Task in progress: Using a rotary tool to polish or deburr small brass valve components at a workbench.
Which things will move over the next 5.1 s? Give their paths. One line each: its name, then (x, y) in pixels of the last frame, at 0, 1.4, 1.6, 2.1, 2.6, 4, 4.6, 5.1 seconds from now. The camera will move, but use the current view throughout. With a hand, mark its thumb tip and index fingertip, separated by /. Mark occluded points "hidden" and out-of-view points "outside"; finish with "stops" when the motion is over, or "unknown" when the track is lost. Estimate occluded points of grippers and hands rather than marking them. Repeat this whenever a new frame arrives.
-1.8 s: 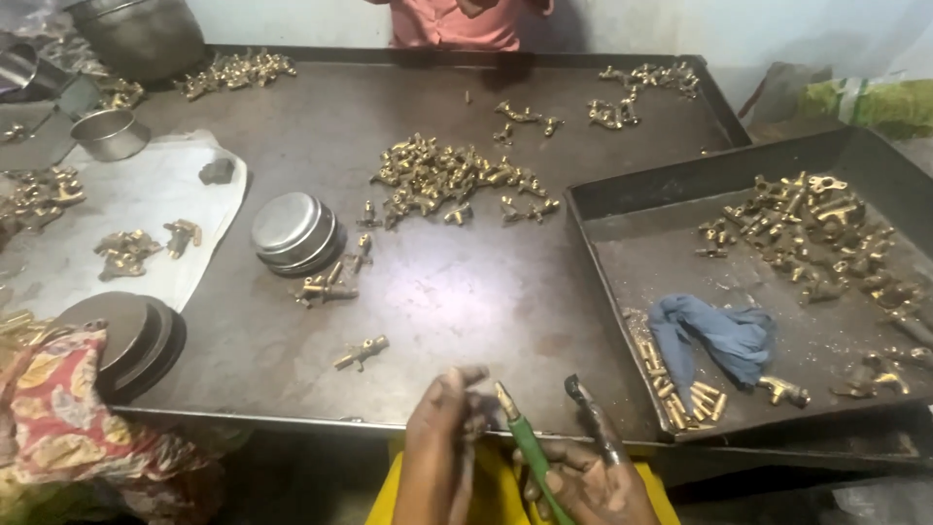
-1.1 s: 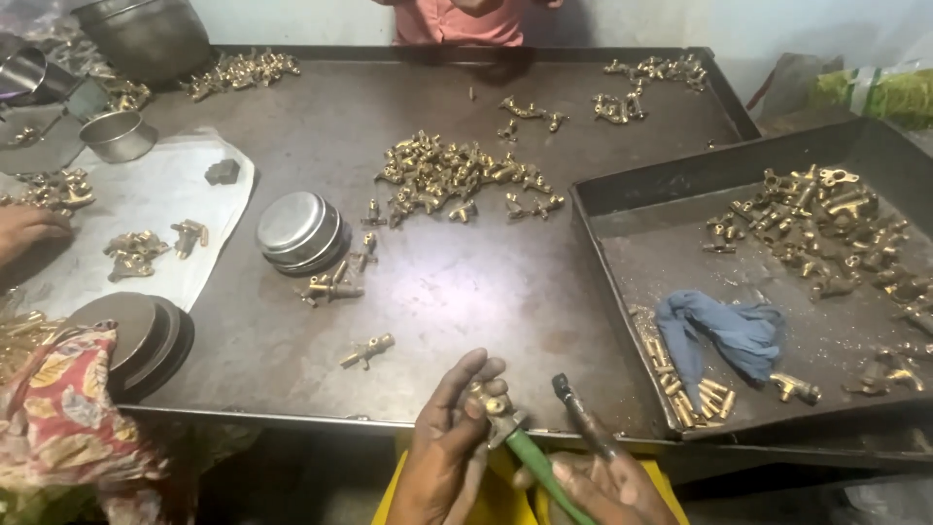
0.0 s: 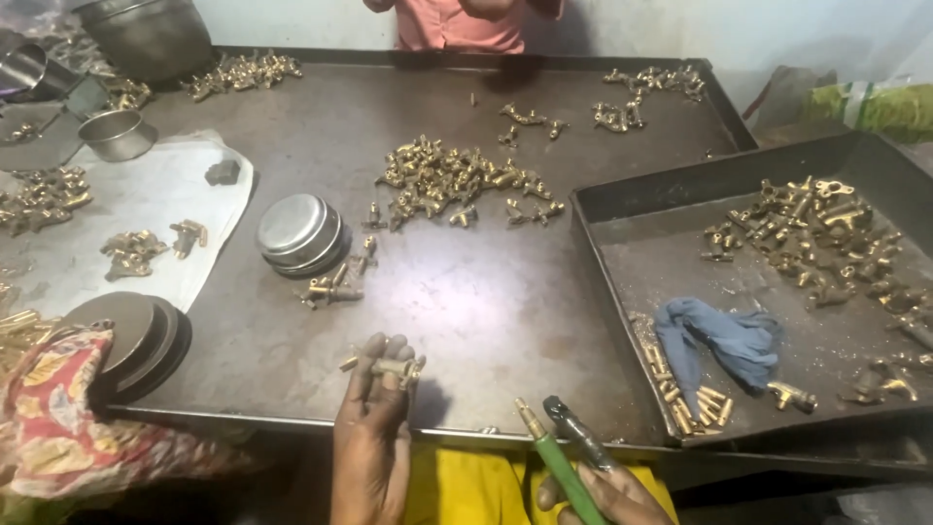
green-handled tool: (561, 470) (569, 461) (565, 450) (548, 297) (552, 283) (531, 277) (524, 282) (506, 326)
small brass valve: (397, 367) (434, 384) (437, 380) (448, 295) (456, 297) (453, 316) (450, 320) (448, 330)
left hand: (402, 383)/(384, 341) (430, 391)/(422, 355) (431, 385)/(425, 351) (444, 300)/(441, 278) (454, 294)/(448, 278) (447, 312)/(444, 302) (444, 316)/(446, 304) (462, 318)/(472, 310)
right hand: (586, 469)/(552, 486) (571, 474)/(622, 423) (563, 465)/(616, 413) (558, 326)/(592, 265) (555, 297)/(592, 257) (537, 300)/(568, 245) (529, 303)/(559, 244) (515, 350)/(524, 333)

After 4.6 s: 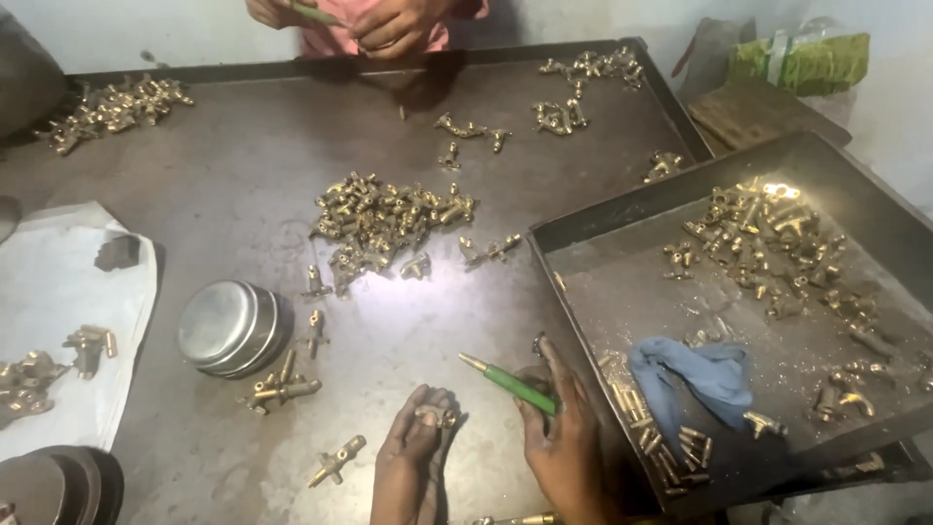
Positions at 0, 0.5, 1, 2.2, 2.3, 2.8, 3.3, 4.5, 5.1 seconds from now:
green-handled tool: (513, 385) (495, 412) (479, 508) outside outside (493, 513) (511, 505) (502, 491) (532, 506)
small brass valve: (434, 416) (437, 443) (432, 513) hidden hidden outside (442, 471) (472, 465) (371, 422)
left hand: (428, 419)/(425, 392) (451, 431)/(458, 410) (463, 492)/(460, 470) (490, 511)/(511, 489) (489, 507)/(509, 486) (475, 491)/(485, 468) (406, 444)/(434, 421) (460, 461)/(462, 427) (364, 432)/(345, 395)
right hand: (522, 404)/(545, 341) (510, 441)/(515, 413) outside/(521, 433) outside/(552, 414) outside/(553, 417) outside/(545, 428) (530, 519)/(550, 428) (521, 501)/(528, 415) (541, 487)/(513, 498)

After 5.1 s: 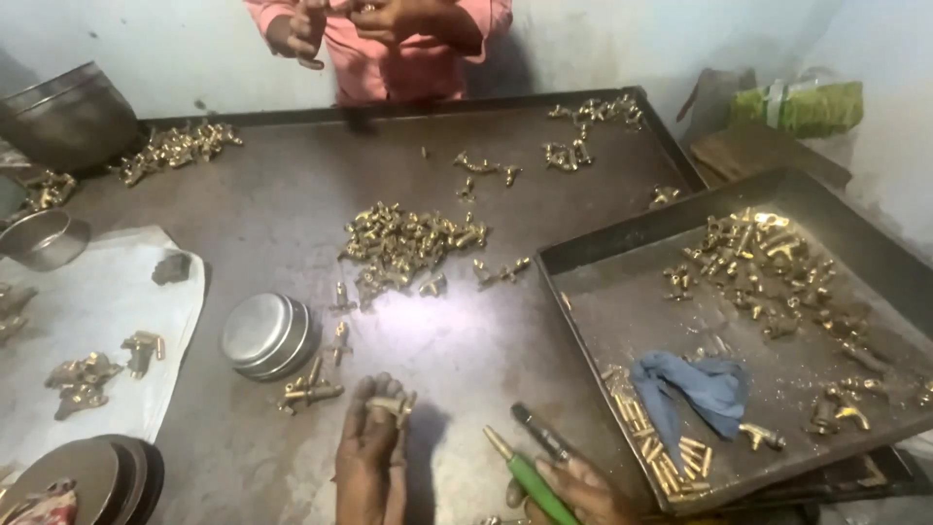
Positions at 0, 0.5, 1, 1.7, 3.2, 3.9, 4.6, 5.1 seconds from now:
green-handled tool: (532, 481) (522, 401) (530, 397) (516, 391) (516, 393) (512, 394) (511, 396) (524, 404)
small brass valve: (391, 405) (421, 409) (430, 408) stops
left hand: (385, 412)/(369, 382) (414, 409)/(407, 386) (414, 405)/(413, 387) (416, 410)/(415, 389) stops
right hand: (540, 464)/(515, 475) (529, 423)/(550, 355) (535, 418)/(557, 348) (529, 405)/(566, 348) (529, 402)/(560, 349) (526, 409)/(557, 352) (522, 411)/(555, 350) (518, 421)/(553, 346)

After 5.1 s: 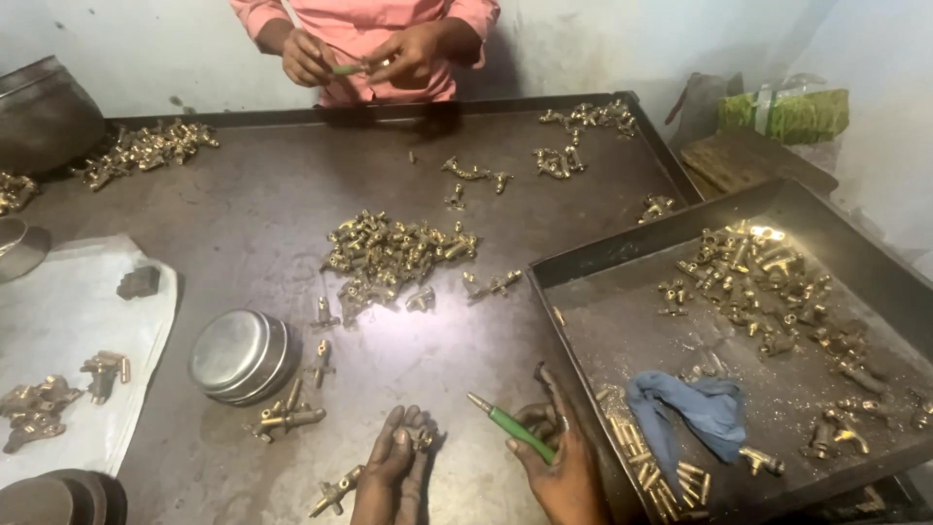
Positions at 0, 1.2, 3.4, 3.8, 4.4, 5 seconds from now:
green-handled tool: (515, 429) (509, 505) hidden outside outside outside
small brass valve: (418, 437) (458, 466) hidden hidden (423, 487) (455, 480)
left hand: (402, 436)/(401, 412) (442, 472)/(440, 444) unknown
right hand: (508, 446)/(544, 366) (509, 511)/(525, 441) (511, 514)/(483, 483) (553, 434)/(527, 368) outside/(526, 464) outside/(504, 465)

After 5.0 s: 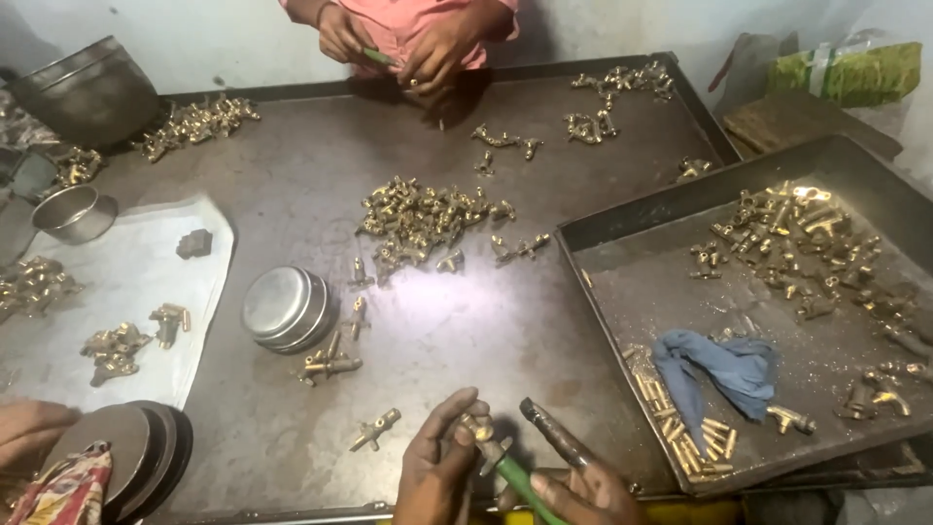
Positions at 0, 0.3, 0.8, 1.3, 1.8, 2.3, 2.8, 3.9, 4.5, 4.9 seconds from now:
green-handled tool: (522, 486) (525, 467) (519, 465) (385, 323) (553, 415) (576, 419) (571, 419) (557, 474) (538, 464) (557, 492)
small brass valve: (483, 436) (490, 444) (487, 448) (235, 319) (203, 393) stops
small brass valve: (450, 262) (450, 262) (450, 262) (450, 262) (450, 262) (452, 255) (513, 390) (449, 439) (503, 472) (506, 476)
left hand: (467, 428)/(472, 398) (481, 442)/(480, 406) (468, 452)/(469, 418) (427, 438)/(419, 407) (459, 432)/(450, 403) (470, 267)/(466, 248) (510, 395)/(523, 381) (468, 441)/(450, 399) (529, 465)/(528, 443) unknown
right hand: (536, 485)/(528, 414) (548, 474)/(553, 411) (537, 477)/(530, 415) (398, 343)/(372, 218) (558, 429)/(558, 360) (574, 427)/(584, 376) (569, 429)/(584, 366) (574, 461)/(567, 405) (552, 485)/(569, 399) (555, 476)/(548, 404)

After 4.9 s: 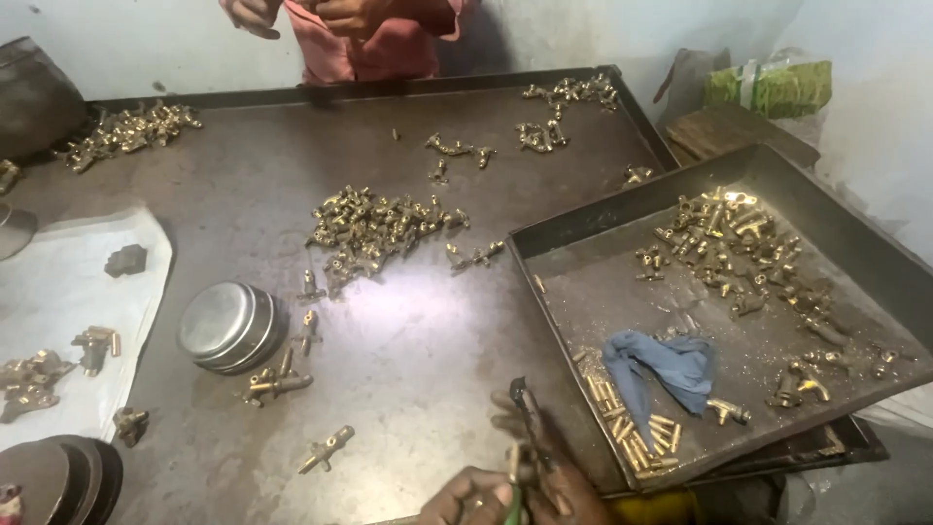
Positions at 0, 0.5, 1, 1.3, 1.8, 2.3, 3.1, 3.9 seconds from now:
green-handled tool: (515, 499) (517, 496) (518, 494) (475, 473) (490, 492) (495, 483) (512, 483) (537, 467)
small brass valve: (464, 487) (468, 492) (473, 498) (439, 468) (432, 439) (457, 438) (360, 390) (404, 437)
right hand: (513, 483)/(505, 410) (533, 414)/(538, 373) (525, 434)/(483, 383) (503, 481)/(506, 416) (507, 507)/(520, 423) (513, 481)/(512, 411) (527, 481)/(518, 419) (539, 475)/(574, 400)

